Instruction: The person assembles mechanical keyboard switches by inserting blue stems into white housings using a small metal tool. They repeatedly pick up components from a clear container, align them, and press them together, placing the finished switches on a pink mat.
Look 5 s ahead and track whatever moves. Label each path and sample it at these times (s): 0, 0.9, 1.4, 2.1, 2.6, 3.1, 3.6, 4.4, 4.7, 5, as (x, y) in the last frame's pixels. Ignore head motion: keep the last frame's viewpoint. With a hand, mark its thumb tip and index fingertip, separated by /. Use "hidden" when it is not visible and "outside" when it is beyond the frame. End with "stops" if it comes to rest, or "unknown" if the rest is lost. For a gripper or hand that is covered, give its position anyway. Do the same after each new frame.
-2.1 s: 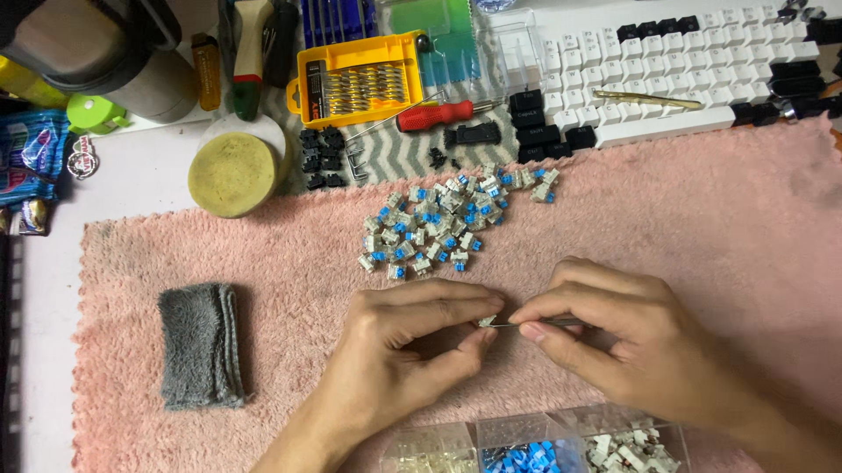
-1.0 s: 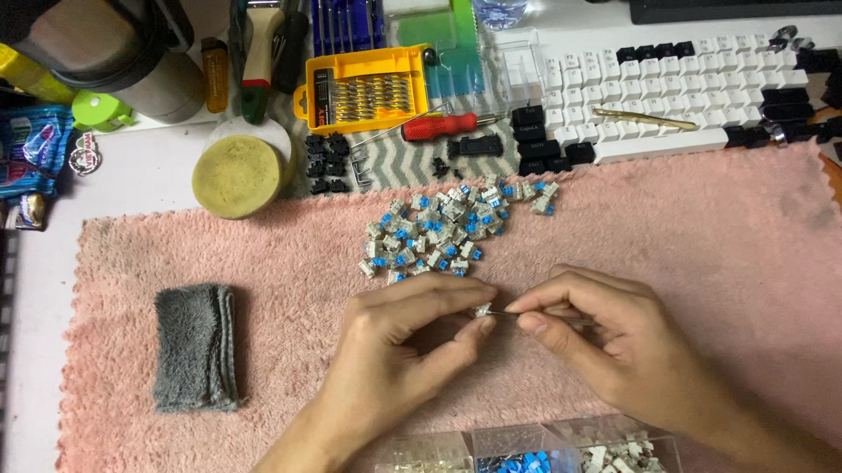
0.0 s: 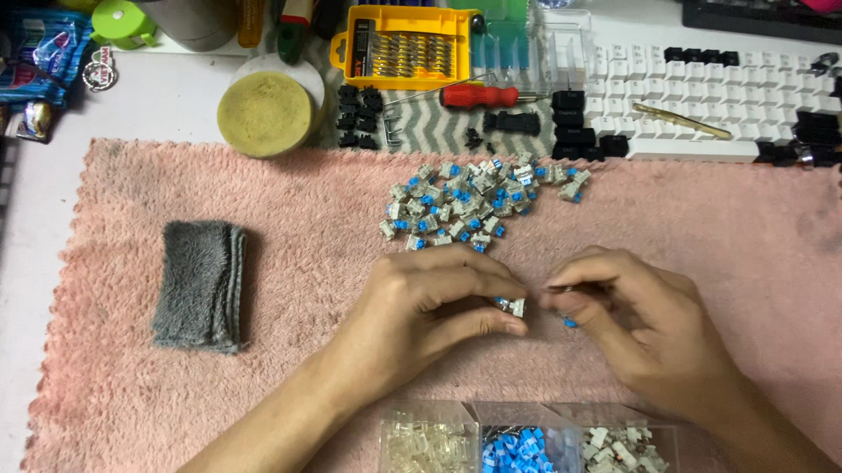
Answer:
thin metal tweezers: (559, 289) (579, 295) (571, 316) (563, 354) (563, 363) outside (666, 446) (617, 372) (602, 349) (588, 328)
blue and white keyboard switch: (512, 306) (513, 320) (514, 337) (514, 358) (502, 390) (486, 431) hidden hidden hidden hidden
blue and white keyboard switch: (570, 321) (570, 321) (570, 321) (570, 321) (570, 321) (570, 321) (570, 321) (570, 321) (569, 322) (531, 345)
left hand: (521, 337)/(528, 304) (525, 353)/(533, 330) (527, 366)/(533, 350) (525, 390)/(538, 369) (517, 396)/(524, 384) (512, 459)/(515, 446) outside outside (510, 409)/(506, 391) (508, 352)/(536, 296)
right hand: (560, 300)/(552, 288) (560, 319)/(537, 303) (534, 333)/(535, 333) (526, 374)/(522, 359) (530, 384)/(520, 359) outside/(543, 466) (648, 467)/(622, 445) (640, 397)/(638, 395) (567, 351)/(562, 307) (557, 345)/(558, 335)

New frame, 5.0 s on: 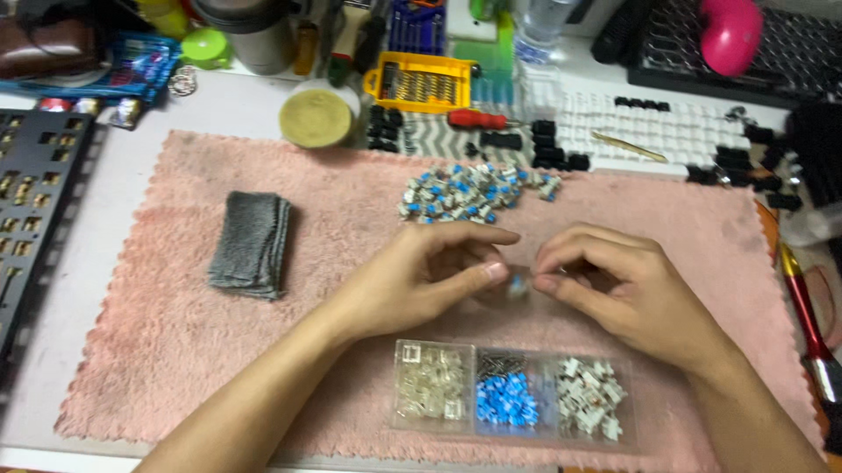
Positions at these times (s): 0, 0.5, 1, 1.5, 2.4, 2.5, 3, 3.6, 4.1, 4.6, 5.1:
thin metal tweezers: (559, 272) (545, 278) (558, 235) (560, 280) (554, 290) (554, 290) (566, 276) (561, 287) (561, 295) stops
blue and white keyboard switch: (517, 285) (494, 328) (496, 319) (501, 276) (489, 278) (487, 276) (500, 266) (497, 283) stops
left hand: (500, 275)/(521, 245) (488, 320)/(512, 297) (501, 340)/(526, 323) (488, 296)/(516, 242) (498, 307)/(503, 265) (497, 301)/(510, 275) (498, 290)/(512, 259) (497, 305)/(503, 278) (507, 302)/(514, 285) (508, 300)/(515, 283) (506, 297)/(511, 289)
right hand: (536, 286)/(538, 280) (536, 291)/(525, 287) (565, 256)/(545, 230) (540, 290)/(527, 272) (532, 298)/(520, 284) (532, 297)/(520, 283) (543, 279)/(532, 265) (537, 295)/(526, 280) (531, 300)/(521, 295) (528, 298)/(521, 296) (527, 298)/(517, 301)

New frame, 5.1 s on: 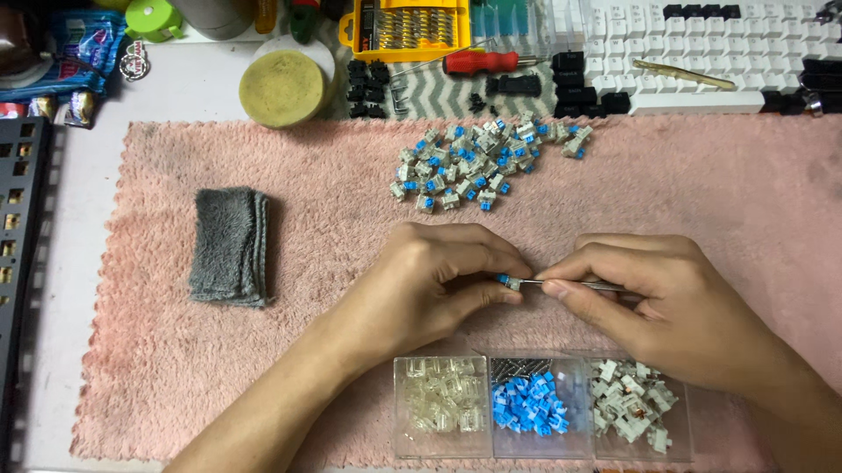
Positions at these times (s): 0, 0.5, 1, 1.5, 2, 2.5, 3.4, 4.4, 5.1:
thin metal tweezers: (585, 285) (603, 263) (602, 265) (595, 277) (595, 279) (593, 277) (563, 257) (591, 246) (602, 243)
blue and white keyboard switch: (509, 281) (506, 258) (506, 257) (513, 271) (514, 271) (520, 267) (524, 267) (522, 272) (479, 324)
left hand: (523, 296)/(530, 284) (518, 277)/(528, 254) (522, 282)/(528, 246) (524, 290)/(521, 263) (531, 296)/(528, 265) (538, 287)/(539, 258) (542, 295)/(546, 264) (540, 297)/(533, 278) (510, 352)/(508, 351)
right hand: (551, 291)/(538, 292) (567, 269)/(562, 270) (565, 269)/(554, 268) (552, 281)/(544, 276) (552, 283)/(550, 284) (555, 281)/(551, 285) (569, 275)/(564, 264) (556, 280)/(545, 260) (570, 279)/(559, 259)

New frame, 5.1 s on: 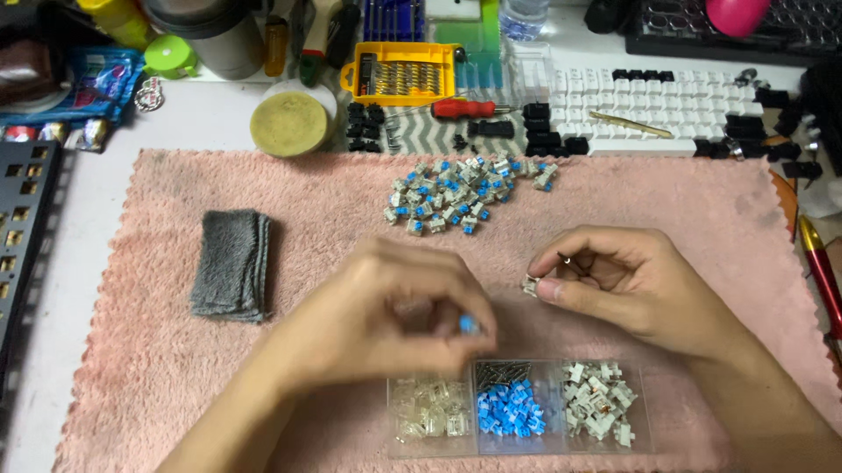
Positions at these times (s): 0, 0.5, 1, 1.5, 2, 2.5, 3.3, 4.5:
thin metal tweezers: (568, 261) (573, 257) (575, 256) (576, 254) hidden hidden (590, 224) (545, 288)
blue and white keyboard switch: (467, 323) (482, 380) (486, 382) hidden hidden hidden hidden hidden
blue and white keyboard switch: (468, 225) (468, 225) (468, 225) (468, 225) (468, 225) (468, 225) hidden (479, 297)
left hand: (493, 346)/(492, 346) (498, 413)/(492, 382) (502, 406)/(497, 383) (533, 472)/(543, 442) (450, 453)/(454, 427) (473, 375)/(466, 368) (468, 251)/(456, 240) (510, 328)/(478, 293)
right hand: (543, 294)/(533, 276) (546, 287)/(536, 272) (547, 288)/(538, 272) (548, 286)/(537, 270) (634, 372)/(619, 354) (610, 362)/(597, 344) (551, 242)/(546, 229) (523, 303)/(508, 292)

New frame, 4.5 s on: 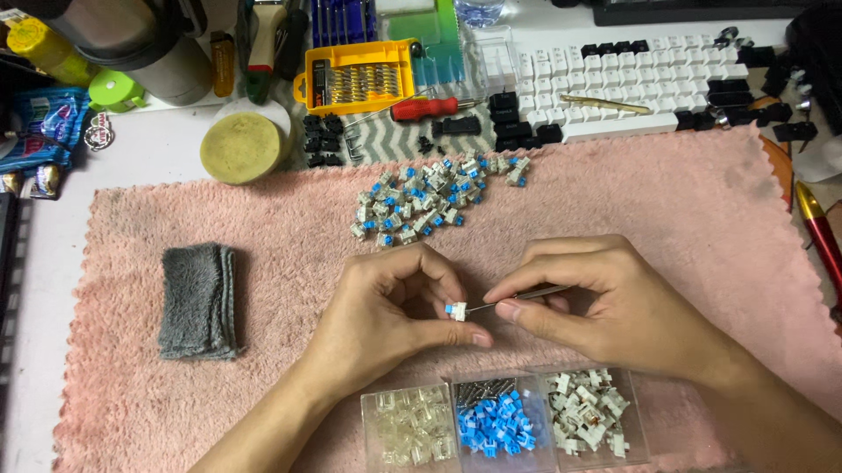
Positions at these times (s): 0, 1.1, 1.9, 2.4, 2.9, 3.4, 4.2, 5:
thin metal tweezers: (520, 297) (488, 311) (525, 297) (538, 283) (535, 278) (532, 288) (533, 287) (486, 298)
blue and white keyboard switch: (455, 310) (458, 316) (455, 306) (458, 295) (462, 285) (464, 289) (464, 295) (464, 299)
left hand: (487, 343)/(450, 308) (489, 341)/(456, 314) (488, 329)/(453, 307) (482, 305)/(474, 294) (474, 311)/(472, 270) (476, 309)/(473, 279) (476, 313)/(480, 284) (477, 322)/(484, 299)
right hand: (498, 316)/(482, 304) (506, 321)/(486, 309) (501, 311)/(487, 304) (504, 298)/(491, 292) (512, 288)/(500, 281) (506, 302)/(497, 298) (503, 302)/(491, 298) (515, 308)/(502, 303)

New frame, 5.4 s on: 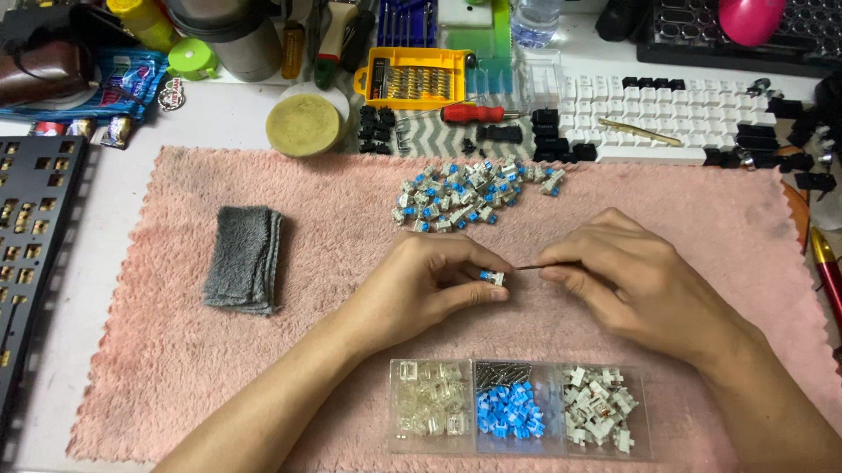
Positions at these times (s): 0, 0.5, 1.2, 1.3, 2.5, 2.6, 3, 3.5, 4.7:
thin metal tweezers: (537, 267) (540, 259) (558, 257) (565, 252) hidden hidden (626, 258) (596, 214) (565, 246)
blue and white keyboard switch: (492, 277) (501, 283) (479, 288) (480, 313) hidden hidden hidden hidden hidden
blue and white keyboard switch: (421, 226) (421, 226) (421, 226) (421, 226) (421, 226) (421, 226) (423, 227) (426, 229) (470, 248)
left hand: (507, 299)/(513, 276) (515, 313)/(520, 266) (497, 316)/(511, 284) (502, 342)/(512, 318) (469, 456)/(471, 423) (454, 457)/(456, 423) (475, 302)/(458, 296) (452, 249)/(447, 217) (467, 259)/(471, 246)
right hand: (546, 279)/(538, 265) (519, 295)/(525, 272) (537, 292)/(529, 276) (542, 287)/(537, 271) (621, 361)/(612, 346) (634, 392)/(624, 370) (596, 293)/(577, 275) (568, 235)/(562, 211) (539, 257)/(523, 231)

